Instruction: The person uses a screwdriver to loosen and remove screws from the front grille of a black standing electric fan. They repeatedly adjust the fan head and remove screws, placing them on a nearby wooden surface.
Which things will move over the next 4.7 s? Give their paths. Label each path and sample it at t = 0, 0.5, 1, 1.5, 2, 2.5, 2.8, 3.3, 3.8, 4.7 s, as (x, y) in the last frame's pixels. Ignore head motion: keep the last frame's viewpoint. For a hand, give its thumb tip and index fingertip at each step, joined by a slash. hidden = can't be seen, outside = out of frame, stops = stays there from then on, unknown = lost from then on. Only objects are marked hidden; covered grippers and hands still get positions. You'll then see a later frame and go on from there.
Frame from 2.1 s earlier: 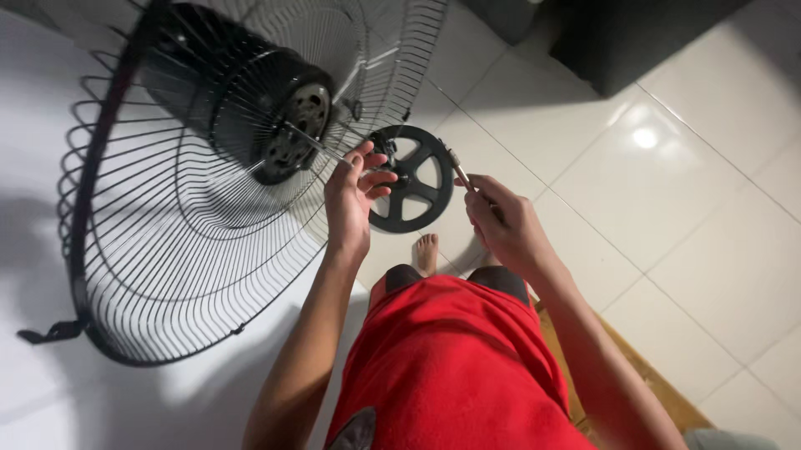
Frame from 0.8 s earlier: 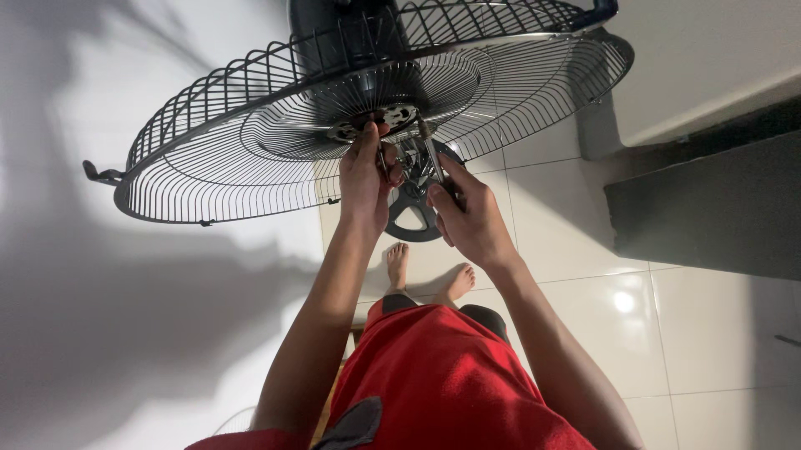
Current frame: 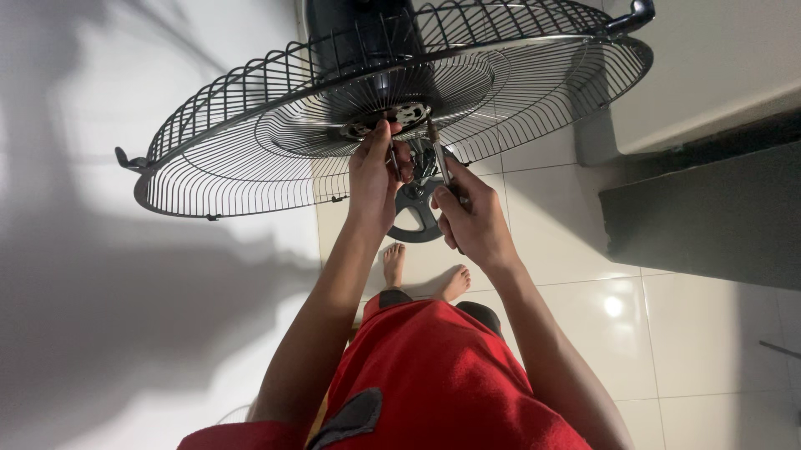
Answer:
left hand: (382, 125)/(400, 129) (382, 126)/(400, 130) (385, 126)/(402, 133) (390, 126)/(405, 135) (396, 131)/(409, 140) (406, 140)/(412, 144) (404, 138)/(411, 142) (404, 142)/(411, 145) (398, 152)/(401, 152) (403, 151)/(410, 150)
right hand: (439, 190)/(445, 154) (434, 191)/(441, 154) (438, 188)/(438, 155) (433, 183)/(434, 148) (469, 174)/(444, 156) (448, 183)/(455, 152) (473, 177)/(444, 167) (457, 188)/(458, 169) (469, 181)/(443, 187) (464, 180)/(445, 190)

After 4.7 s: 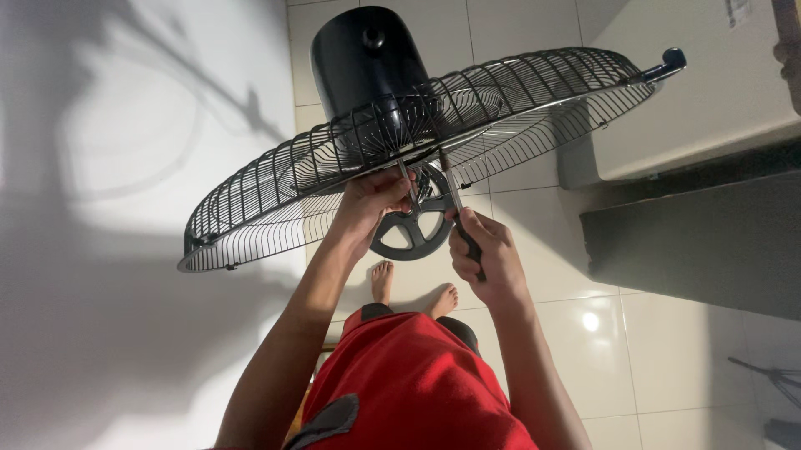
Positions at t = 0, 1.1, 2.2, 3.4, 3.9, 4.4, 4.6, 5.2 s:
right hand: (471, 212)/(451, 220) (464, 212)/(470, 192) (485, 200)/(454, 204) (456, 222)/(453, 237) (481, 208)/(460, 228) (458, 214)/(463, 234) (480, 206)/(454, 226) (455, 215)/(462, 216)

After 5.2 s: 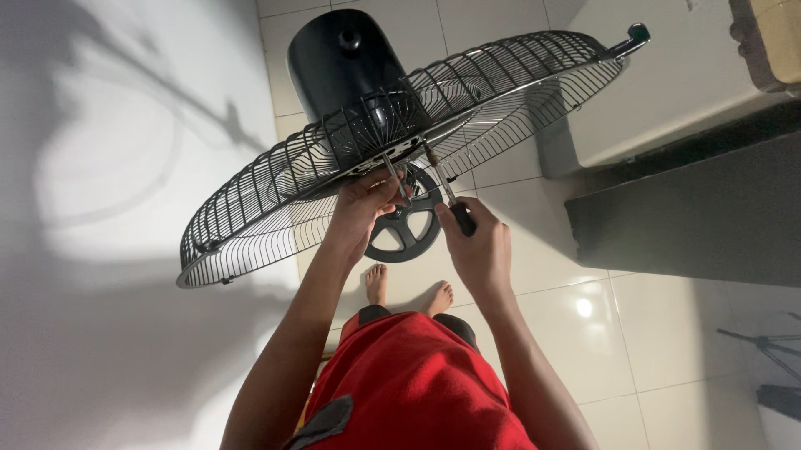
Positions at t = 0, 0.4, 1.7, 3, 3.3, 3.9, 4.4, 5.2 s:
left hand: (395, 182)/(401, 179) (389, 180)/(397, 173) (391, 174)/(388, 161) (392, 171)/(400, 172) (391, 169)/(399, 176) (402, 174)/(400, 185) stops
right hand: (444, 209)/(452, 211) (467, 211)/(443, 211) (452, 211)/(448, 231) (467, 196)/(443, 203) (451, 207)/(440, 212) (448, 211)/(456, 191) (461, 207)/(467, 202) (475, 201)/(456, 197)

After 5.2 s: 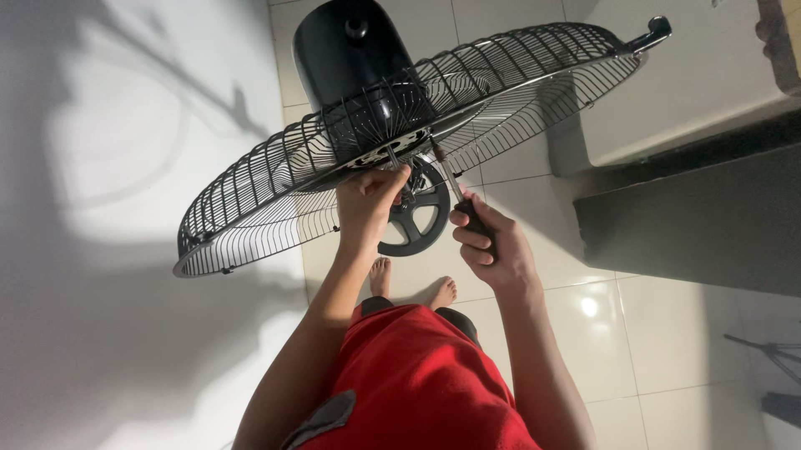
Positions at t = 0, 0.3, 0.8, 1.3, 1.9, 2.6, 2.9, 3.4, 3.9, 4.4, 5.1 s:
black standing fan with wire grille: (380, 129) (379, 128) (378, 126) (383, 126) (385, 128) (389, 132) (391, 136) (393, 136) (381, 147) (380, 137) (380, 137)
left hand: (404, 171)/(402, 182) (403, 170)/(404, 177) (395, 166)/(403, 180) (394, 174)/(400, 177) (397, 178)/(403, 181) (402, 182)/(409, 185) (404, 186)/(410, 187) (405, 185)/(410, 186) (439, 185)/(461, 187) (437, 173)/(455, 182) (448, 178)/(467, 188)
right hand: (477, 198)/(458, 193) (474, 196)/(471, 190) (463, 198)/(472, 183) (476, 200)/(460, 190) (461, 210)/(465, 184) (457, 207)/(462, 191) (464, 210)/(457, 192) (461, 215)/(451, 189) (450, 221)/(483, 180) (475, 220)/(454, 237) (455, 220)/(453, 224)

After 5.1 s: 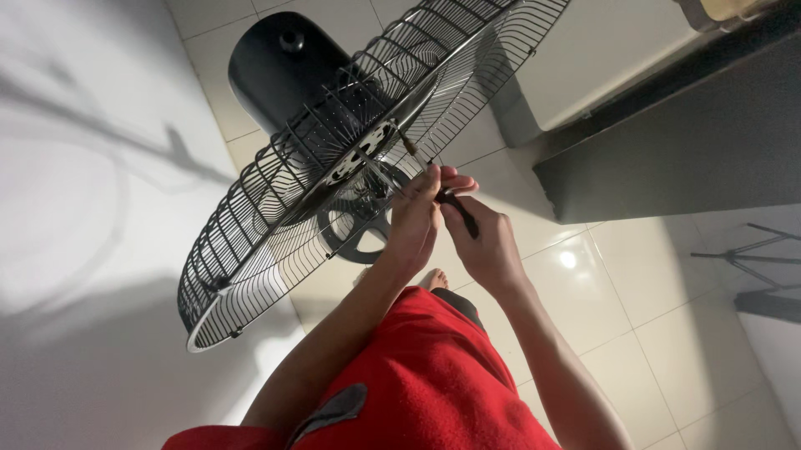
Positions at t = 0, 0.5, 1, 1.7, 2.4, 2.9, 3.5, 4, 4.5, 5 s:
black-handled screwdriver: (441, 191) (444, 185) (453, 191) (471, 187) (471, 188) (472, 183) (455, 186) (458, 180) (456, 178) (452, 187)
left hand: (430, 169)/(450, 174) (434, 173)/(456, 178) (452, 182)/(466, 186) (476, 188)/(481, 183) (467, 187)/(476, 181) (465, 186)/(481, 177) (451, 184)/(466, 174) (462, 187)/(466, 181) (458, 188)/(471, 177) (452, 183)/(469, 178)
right hand: (447, 207)/(445, 212) (450, 206)/(448, 203) (473, 195)/(470, 207) (477, 209)/(481, 184) (486, 213)/(484, 213) (500, 203)/(483, 221) (489, 192)/(471, 214) (479, 200)/(476, 182) (486, 197)/(474, 210) (490, 197)/(474, 214)

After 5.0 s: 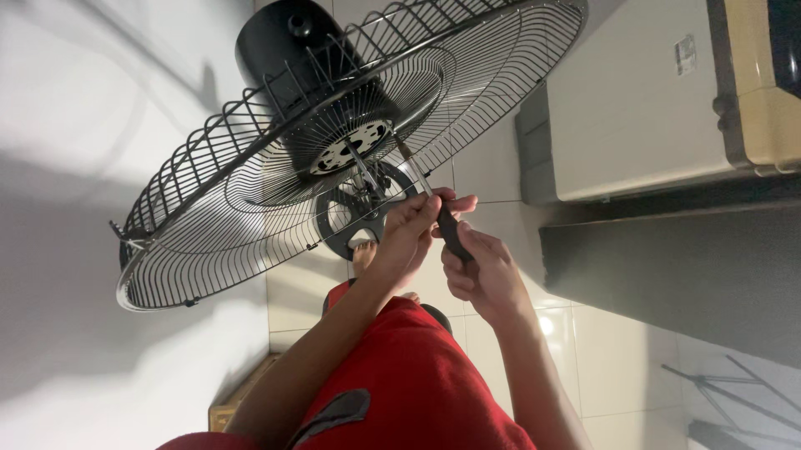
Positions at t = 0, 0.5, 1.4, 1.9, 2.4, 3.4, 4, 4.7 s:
black-handled screwdriver: (433, 199) (439, 198) (443, 196) (442, 198) (444, 197) (449, 195) stops
left hand: (434, 195)/(454, 196) (442, 198)/(457, 192) (448, 195)/(463, 192) (447, 197)/(462, 198) (451, 189)/(473, 191) (461, 188)/(481, 193) (454, 190)/(478, 198) (454, 190)/(475, 203)
right hand: (467, 223)/(445, 235) (465, 228)/(455, 219) (483, 215)/(452, 231) (486, 222)/(459, 225) (467, 235)/(469, 218) (478, 228)/(469, 217) (484, 230)/(462, 239) (477, 233)/(472, 214)

